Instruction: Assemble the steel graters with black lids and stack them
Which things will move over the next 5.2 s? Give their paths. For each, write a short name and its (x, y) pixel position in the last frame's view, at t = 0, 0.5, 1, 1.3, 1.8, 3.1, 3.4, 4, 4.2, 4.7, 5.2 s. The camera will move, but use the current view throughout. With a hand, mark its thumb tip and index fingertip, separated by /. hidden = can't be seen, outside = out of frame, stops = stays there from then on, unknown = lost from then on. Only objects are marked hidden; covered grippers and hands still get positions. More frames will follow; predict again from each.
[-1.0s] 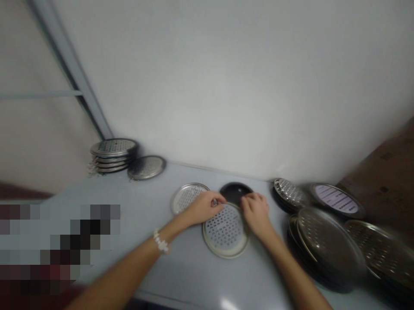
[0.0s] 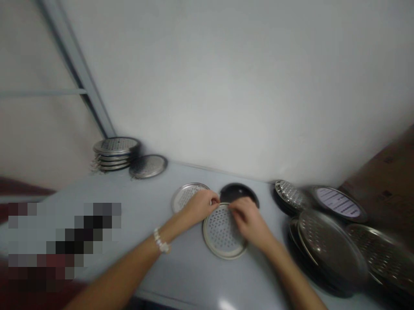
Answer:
left hand: (217, 204)/(220, 206) (216, 206)/(219, 208) (217, 207)/(219, 209) (217, 206)/(218, 210) (219, 206)/(219, 210) (221, 204)/(221, 208) (209, 192)/(209, 193) (211, 196)/(211, 197) (202, 194)/(199, 190) (190, 183)/(192, 183) (197, 189)/(198, 190)
right hand: (236, 212)/(228, 210) (235, 214)/(226, 214) (231, 217)/(230, 217) (231, 217)/(227, 213) (227, 215)/(223, 213) (235, 210)/(229, 205) (243, 203)/(239, 202) (254, 201)/(253, 188) (253, 201)/(254, 189) (250, 199)/(252, 192) (248, 200)/(250, 193)

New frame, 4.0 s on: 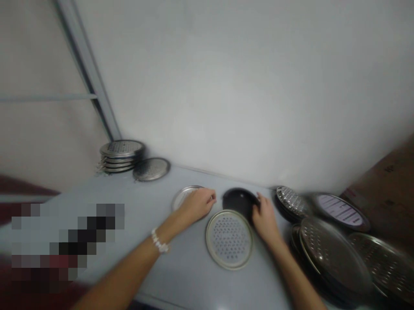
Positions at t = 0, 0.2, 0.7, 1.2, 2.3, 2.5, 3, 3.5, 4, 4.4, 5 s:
shiny steel grater disc: (192, 202) (194, 204) (195, 205) (195, 207) (193, 209) (193, 209) (191, 200) (194, 193) stops
left hand: (214, 200)/(213, 202) (204, 198)/(201, 194) (192, 186)/(194, 187) (199, 193)/(200, 194) (184, 195)/(184, 196) (178, 199)/(178, 201) (184, 186)/(183, 187) (183, 182)/(181, 185) (175, 191)/(177, 191) (174, 192)/(177, 190) (176, 194)/(179, 192)
right hand: (256, 206)/(255, 193) (254, 206)/(255, 194) (252, 204)/(254, 197) (250, 206)/(251, 198) (249, 206)/(250, 199) (246, 206)/(246, 201) (246, 207)/(244, 204) stops

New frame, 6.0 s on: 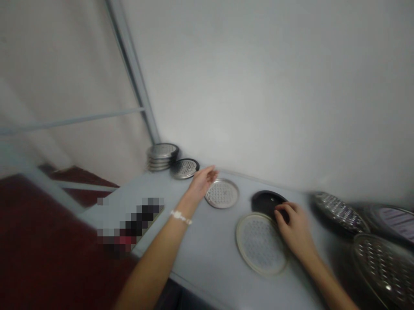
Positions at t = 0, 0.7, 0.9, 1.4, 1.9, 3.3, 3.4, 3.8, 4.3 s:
shiny steel grater disc: (222, 194) (222, 193) (223, 194) (223, 192) (227, 185) (284, 209) (292, 222) (290, 249) (260, 240)
left hand: (214, 167)/(218, 172) (210, 192)/(215, 186) (211, 189)/(214, 185) (206, 184)/(210, 184) (213, 182)/(217, 179) (254, 193)/(258, 194) (261, 201)/(264, 204) (267, 209)/(272, 210) (250, 206)/(261, 210)
right hand: (277, 211)/(276, 210) (277, 212)/(276, 210) (277, 211)/(275, 210) (277, 211)/(276, 210) (278, 211)/(276, 210) (325, 226)/(291, 208) (327, 244)/(297, 213) (301, 305)/(284, 228) (263, 271)/(266, 225)

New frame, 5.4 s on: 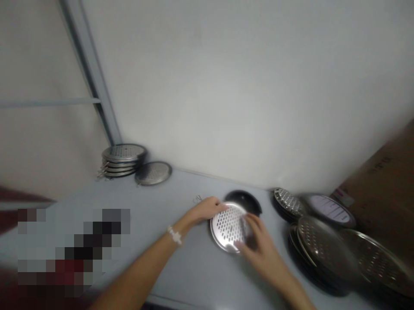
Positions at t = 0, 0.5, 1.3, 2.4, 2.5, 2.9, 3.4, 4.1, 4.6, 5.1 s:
shiny steel grater disc: (231, 227) (233, 218) (232, 223) (230, 220) (229, 220) (229, 221) (232, 222) (238, 217) (240, 209) (239, 211)
black round lid: (244, 202) (238, 198) (249, 205) (246, 203) (246, 204) (244, 200) (250, 201) (255, 199) (254, 197) (253, 201)
left hand: (230, 207)/(221, 215) (221, 204)/(219, 198) (227, 230)/(228, 200) (230, 226)/(226, 202) (230, 224)/(226, 202) (233, 222)/(226, 196) (231, 205)/(222, 192) (230, 200)/(224, 210) (230, 201)/(224, 200) (224, 201)/(223, 205)
right hand: (239, 239)/(243, 216) (251, 201)/(248, 198) (242, 207)/(249, 212) (251, 205)/(248, 204) (250, 205)/(247, 204) (246, 205)/(246, 206) (244, 204)/(243, 202) (250, 201)/(247, 201) (255, 199)/(252, 199) (253, 200)/(251, 197)

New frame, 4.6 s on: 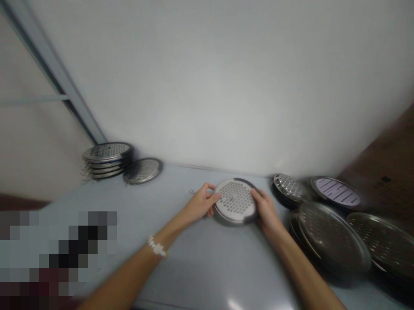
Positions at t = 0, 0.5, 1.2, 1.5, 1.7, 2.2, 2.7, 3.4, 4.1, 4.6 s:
black round lid: (246, 188) (245, 192) (227, 190) (229, 201) (227, 203) stops
small metal wire clip: (192, 192) (192, 192) (192, 192) (192, 192) (192, 192) (192, 196) (214, 197) (220, 206) (192, 209) (190, 203)
left hand: (222, 193)/(217, 193) (216, 194)/(216, 198) (221, 196)/(220, 186) (221, 200)/(220, 199) (215, 201)/(213, 193) (189, 195)/(192, 195) (214, 199)/(211, 196) (220, 204)/(219, 203) (187, 207)/(189, 210) (189, 207)/(191, 204)
right hand: (250, 189)/(247, 188) (248, 191)/(247, 186) (252, 186)/(245, 187) (241, 199)/(244, 186) (242, 200)/(245, 185) (246, 197)/(242, 188) (236, 201)/(231, 193) (226, 211)/(218, 206) (235, 199)/(230, 201) (235, 195)/(233, 198)

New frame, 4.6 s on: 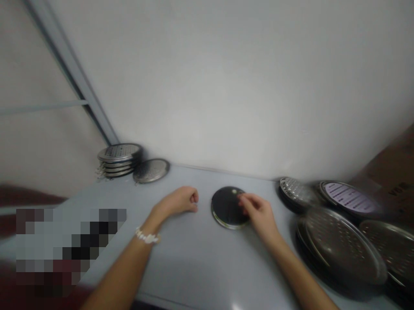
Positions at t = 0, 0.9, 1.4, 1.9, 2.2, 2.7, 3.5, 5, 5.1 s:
small metal wire clip: (195, 203) (229, 206) (229, 206) (232, 207) (233, 205) (234, 207) (231, 199) (226, 219) (227, 221)
left hand: (194, 207)/(196, 204) (232, 205)/(230, 206) (231, 205)/(228, 204) (235, 205)/(231, 207) (236, 206)/(232, 207) (238, 204)/(233, 208) (233, 195)/(232, 200) (225, 218)/(224, 223) (225, 218)/(224, 223)
right hand: (240, 197)/(238, 199) (232, 205)/(228, 205) (231, 208)/(226, 209) (232, 208)/(227, 214) (236, 206)/(232, 212) (237, 210)/(235, 220) (236, 206)/(232, 210) (235, 223)/(227, 225) (234, 223)/(228, 227)

